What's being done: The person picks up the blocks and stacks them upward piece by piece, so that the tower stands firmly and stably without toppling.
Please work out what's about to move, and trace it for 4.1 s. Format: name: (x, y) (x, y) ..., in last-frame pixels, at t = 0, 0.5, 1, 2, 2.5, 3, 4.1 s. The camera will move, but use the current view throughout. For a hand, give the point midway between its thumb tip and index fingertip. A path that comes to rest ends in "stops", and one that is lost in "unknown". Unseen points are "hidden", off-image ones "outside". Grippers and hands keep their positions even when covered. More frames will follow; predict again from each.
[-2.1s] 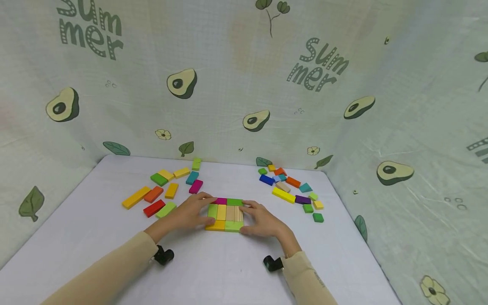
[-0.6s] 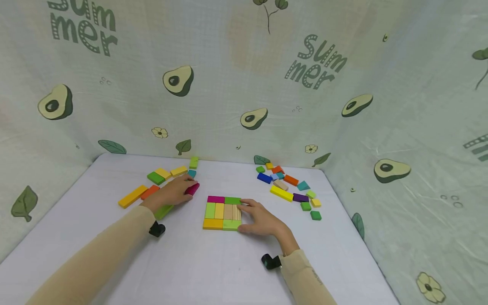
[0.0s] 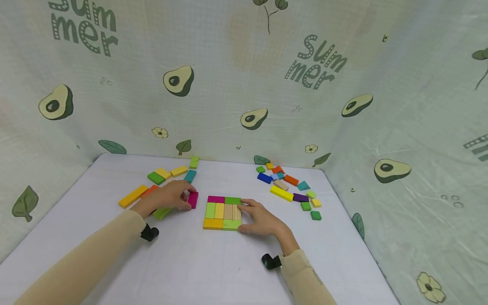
magenta block: (193, 200) (210, 206) (213, 209) stops
left hand: (194, 202) (211, 209) (215, 213) stops

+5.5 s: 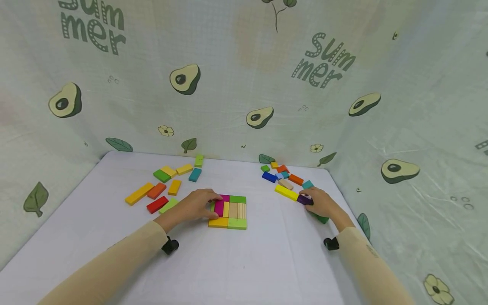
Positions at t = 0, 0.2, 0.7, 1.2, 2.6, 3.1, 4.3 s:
dark purple block: (305, 200) (303, 204) (295, 211) (281, 214) (238, 209) stops
right hand: (304, 203) (303, 205) (297, 215) (282, 217) (237, 212) (237, 211) (291, 196)

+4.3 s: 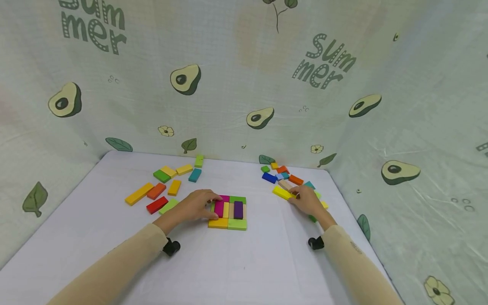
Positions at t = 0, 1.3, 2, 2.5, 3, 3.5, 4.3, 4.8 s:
long bright yellow block: (284, 194) (231, 202) stops
left hand: (220, 211) (222, 210) (222, 210) (221, 210) (221, 210) (222, 210) (211, 203) (150, 191)
right hand: (291, 197) (236, 205) (235, 205) (235, 206) (236, 205) (240, 207) stops

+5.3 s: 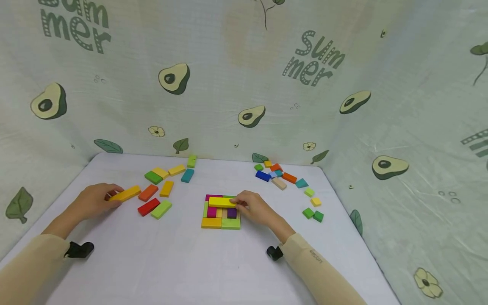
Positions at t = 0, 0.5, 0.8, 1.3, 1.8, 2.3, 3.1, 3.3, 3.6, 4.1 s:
long orange-yellow block: (125, 195) (156, 190) (186, 200) (215, 206) (222, 210) stops
left hand: (117, 201) (146, 197) (181, 204) (211, 210) (217, 213) stops

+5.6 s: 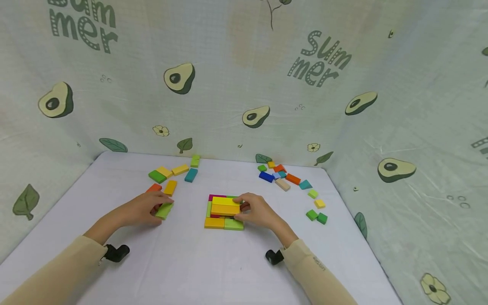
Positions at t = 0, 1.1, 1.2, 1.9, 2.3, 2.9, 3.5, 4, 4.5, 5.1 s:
light green block: (164, 210) (219, 201) stops
plain wooden block: (283, 185) (283, 185) (283, 185) (283, 185) (283, 185) (282, 186) (282, 186) (278, 190) (272, 197) (237, 204)
left hand: (167, 216) (220, 205) stops
right hand: (234, 211) (234, 212) (234, 211) (234, 212) (235, 211) (275, 187) (281, 187) (279, 192) (274, 199) (236, 206)

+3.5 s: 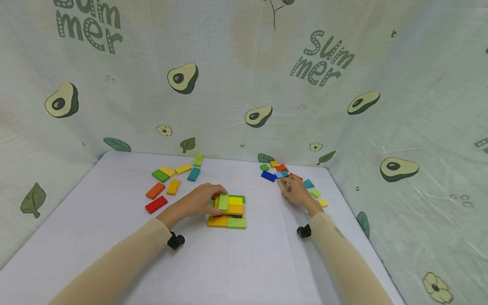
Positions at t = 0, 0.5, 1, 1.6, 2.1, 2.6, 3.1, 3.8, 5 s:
plain wooden block: (284, 186) (281, 189) (275, 196) (239, 203) (234, 202) stops
left hand: (225, 206) (225, 206) (225, 206) (225, 206) (224, 206) (225, 206) (226, 206) (226, 206) (180, 183)
right hand: (284, 186) (281, 192) (276, 198) (239, 205) (233, 207) stops

